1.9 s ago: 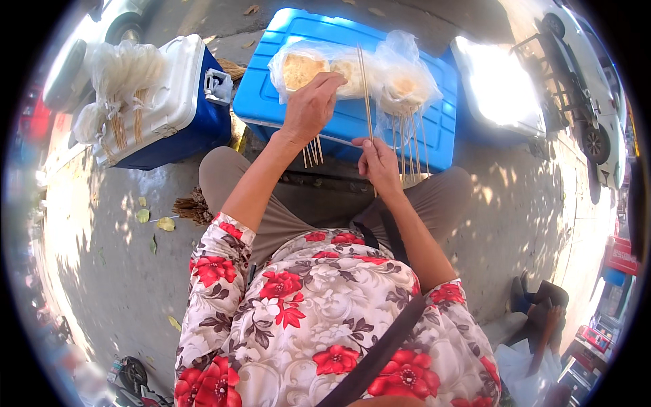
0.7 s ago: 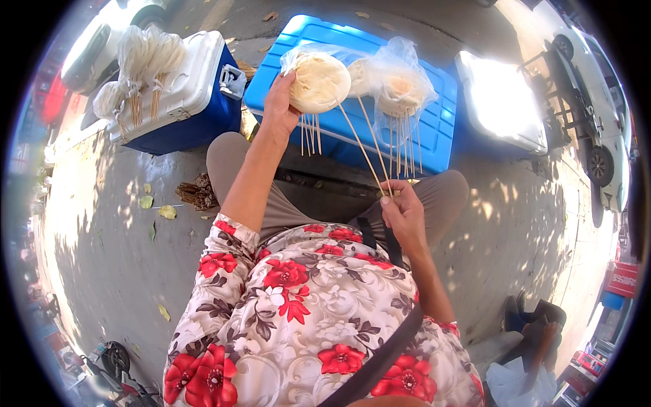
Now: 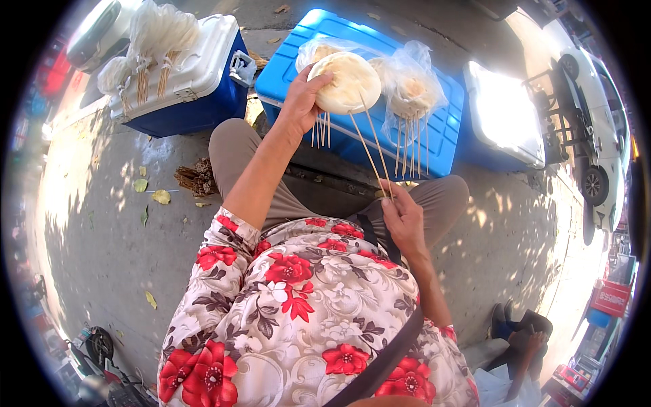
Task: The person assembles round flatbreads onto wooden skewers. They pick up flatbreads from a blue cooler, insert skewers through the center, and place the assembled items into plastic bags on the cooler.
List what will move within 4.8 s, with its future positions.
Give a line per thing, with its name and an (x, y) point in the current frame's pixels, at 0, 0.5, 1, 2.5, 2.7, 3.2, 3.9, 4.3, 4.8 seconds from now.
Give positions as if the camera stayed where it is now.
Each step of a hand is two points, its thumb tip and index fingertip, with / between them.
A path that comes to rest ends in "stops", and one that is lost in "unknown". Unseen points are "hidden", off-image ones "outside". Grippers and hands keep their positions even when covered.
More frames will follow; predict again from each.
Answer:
round flatbread: (345, 82) (356, 97) (352, 100) (349, 103) (349, 103) (353, 114) (342, 73) (324, 62) (324, 62)
split wooden skewer: (375, 153) (369, 141) (360, 133) (370, 173) (369, 174) (363, 182) (356, 106) (327, 116) (327, 116)
left hand: (331, 73)/(327, 63) (347, 88)/(343, 76) (341, 92)/(338, 79) (339, 89)/(335, 77) (341, 92)/(337, 79) (345, 103)/(338, 88) (253, 106)/(255, 95) (176, 185)/(175, 180) (181, 185)/(178, 184)
right hand: (386, 202)/(383, 182) (376, 180)/(373, 162) (363, 159)/(359, 143) (383, 193)/(376, 171) (381, 189)/(374, 168) (369, 172)/(363, 155) (362, 118)/(356, 114) (369, 121)/(364, 117) (300, 149)/(297, 149)

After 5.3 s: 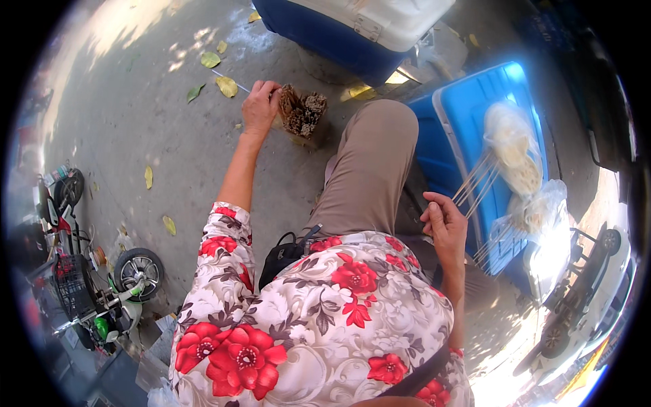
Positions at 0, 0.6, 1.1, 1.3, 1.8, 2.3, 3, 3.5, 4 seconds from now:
round flatbread: (524, 175) (524, 175) (524, 175) (524, 175) (524, 175) (525, 162) (548, 177) (524, 171) (528, 181)
split wooden skewer: hidden hidden (451, 217) (510, 234) (508, 298) (509, 275) (511, 265) (494, 244) (491, 240)
left hand: (280, 91)/(277, 89) (272, 78)/(267, 78) (407, 264)/(417, 278) (459, 302)/(468, 305) (513, 167)/(513, 162) (511, 174)/(511, 160) (530, 155)/(542, 146) (517, 131)/(512, 125) (519, 148)/(515, 128)
right hand: (432, 204)/(427, 197) (429, 210)/(424, 201) (448, 164)/(408, 150) (518, 207)/(504, 179) (512, 298)/(513, 277) (504, 285)/(501, 262) (504, 278)/(508, 256) (473, 282)/(479, 269) (470, 282)/(477, 267)

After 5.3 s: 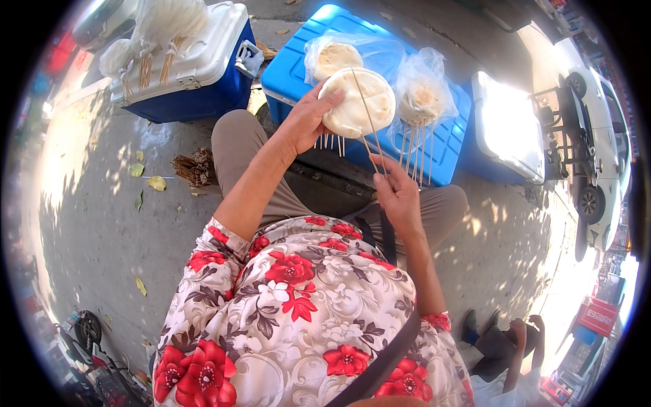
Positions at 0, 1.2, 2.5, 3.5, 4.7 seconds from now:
round flatbread: (358, 102) (309, 82) (333, 115) (340, 63) (345, 53)
split wooden skewer: (371, 144) (353, 155) (352, 158) (342, 123) (349, 99)
left hand: (341, 87)/(345, 80) (301, 75)/(299, 63) (330, 107)/(323, 94) (308, 58)/(306, 46) (308, 53)/(314, 53)
right hand: (377, 178)/(375, 159) (384, 200)/(379, 180) (364, 166)/(357, 162) (345, 116)/(358, 107) (338, 105)/(343, 106)

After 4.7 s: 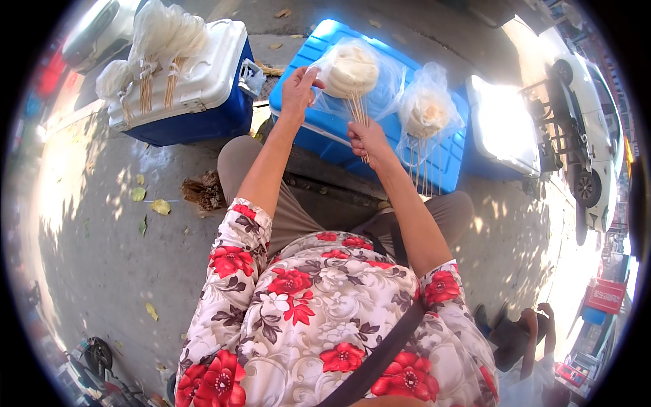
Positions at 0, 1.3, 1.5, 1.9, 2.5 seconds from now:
round flatbread: (352, 71) (368, 81) (367, 90) (375, 80) (376, 73)
split wooden skewer: (359, 117) (398, 139) (401, 142) (409, 148) (405, 142)
stack of skewered flatbreads: (350, 78) (368, 86) (369, 96) (374, 86) (371, 77)
clear plastic bag: (362, 75) (368, 74) (369, 87) (375, 89) (378, 85)
left hand: (315, 72)/(320, 71) (391, 120)/(404, 107) (400, 142)/(414, 130) (391, 173)/(402, 155) (339, 100)/(336, 96)
right hand: (348, 123)/(353, 124) (393, 152)/(396, 131) (395, 149)/(391, 141) (416, 129)/(402, 144) (400, 141)/(398, 148)

